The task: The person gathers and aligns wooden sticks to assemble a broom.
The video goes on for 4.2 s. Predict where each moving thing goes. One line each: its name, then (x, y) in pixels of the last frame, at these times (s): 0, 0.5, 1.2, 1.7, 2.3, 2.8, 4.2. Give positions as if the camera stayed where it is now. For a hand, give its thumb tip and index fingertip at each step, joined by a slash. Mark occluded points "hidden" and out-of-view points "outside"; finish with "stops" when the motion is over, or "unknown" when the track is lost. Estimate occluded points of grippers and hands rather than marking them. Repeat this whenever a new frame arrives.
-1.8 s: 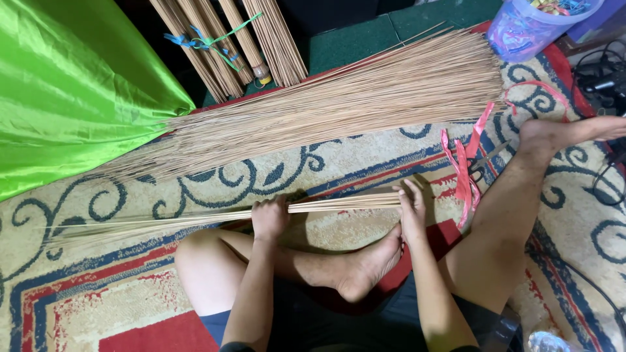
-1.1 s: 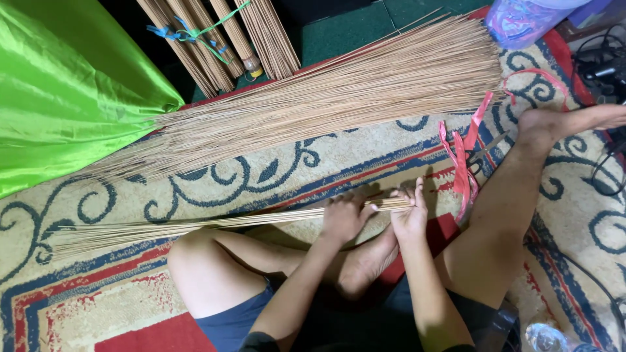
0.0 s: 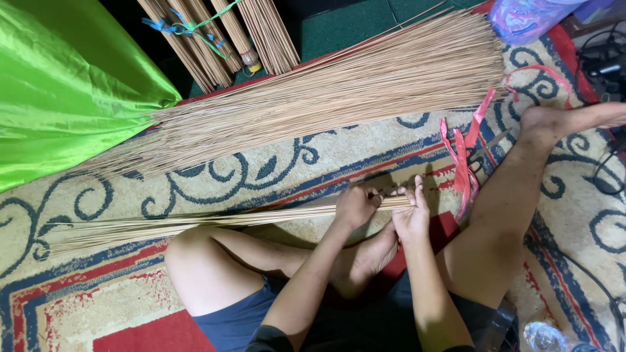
left hand: (381, 200)/(380, 201) (359, 184)/(363, 192) (372, 198)/(371, 204) (374, 193)/(376, 198) (380, 198)/(380, 197) (371, 185)/(374, 191) (357, 212)/(348, 208)

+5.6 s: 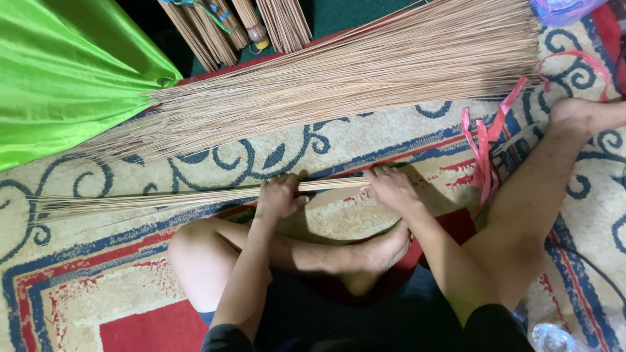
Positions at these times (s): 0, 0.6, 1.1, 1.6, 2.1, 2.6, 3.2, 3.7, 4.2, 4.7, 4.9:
single long thin wooden stick: hidden hidden hidden hidden hidden (269, 128) (320, 163) (275, 178) (229, 195) (221, 196) (222, 198)
left hand: (307, 199)/(296, 182) (307, 194)/(301, 190) (312, 188)/(293, 175) (288, 154)/(273, 133) (272, 142)/(270, 135) (251, 138)/(246, 141) (263, 183)/(257, 185) (259, 188)/(253, 191) (275, 196)/(268, 198) (267, 195)/(258, 197) (292, 198)/(287, 199)
right hand: (369, 188)/(366, 176) (376, 193)/(370, 179) (371, 196)/(370, 172) (369, 160)/(375, 148) (367, 157)/(375, 151) (368, 158)/(376, 150) (357, 163)/(349, 155) (392, 174)/(397, 171) (375, 191)/(378, 191) (373, 192)/(376, 188) (370, 195)/(373, 195)

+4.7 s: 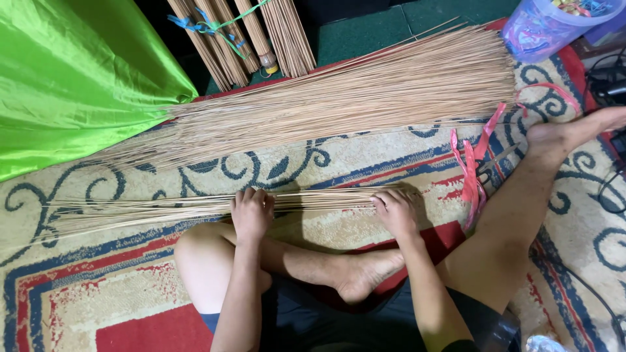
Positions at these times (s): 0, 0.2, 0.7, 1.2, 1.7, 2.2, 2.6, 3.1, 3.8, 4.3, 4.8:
single long thin wooden stick: (230, 198) (231, 199) (222, 215) (226, 212) (242, 203) (265, 199) (271, 196) (291, 194) (316, 191) (324, 192) (384, 196)
left hand: (271, 199)/(264, 201) (295, 204)/(290, 204) (291, 201)/(286, 200) (282, 197)/(277, 200) (284, 199)/(277, 199) (284, 198)/(277, 199) (283, 198)/(275, 199) (284, 200)/(278, 200) (290, 198)/(285, 200) stops
right hand: (370, 198)/(373, 196) (367, 201)/(371, 201) (373, 197)/(373, 194) (373, 195)/(374, 193) (373, 197)/(373, 195) (375, 196)/(374, 195) (375, 195)/(374, 193) (377, 195)/(376, 193) (383, 198)/(380, 194) (387, 197)/(386, 193) (392, 197)/(390, 193)

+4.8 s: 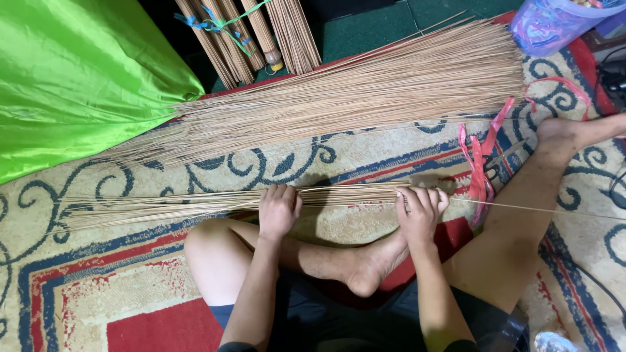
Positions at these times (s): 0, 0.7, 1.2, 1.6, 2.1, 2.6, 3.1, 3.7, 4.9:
single long thin wooden stick: (391, 192) (334, 194) (292, 193) (251, 197) hidden hidden hidden (241, 200) (359, 194)
left hand: (298, 194)/(292, 197) (310, 197)/(304, 201) (304, 196)/(300, 197) (307, 195)/(303, 198) (302, 193)/(298, 194) (300, 192)/(298, 193) (315, 198)/(312, 197) (291, 189)/(285, 191) (310, 194)/(302, 198)
right hand: (399, 193)/(398, 189) (378, 197)/(374, 193) (376, 196)/(371, 193) (378, 190)/(375, 187) (378, 195)/(371, 189) (376, 191)/(374, 188) (372, 196)/(376, 196) (385, 187)/(388, 186) (369, 194)/(365, 192)

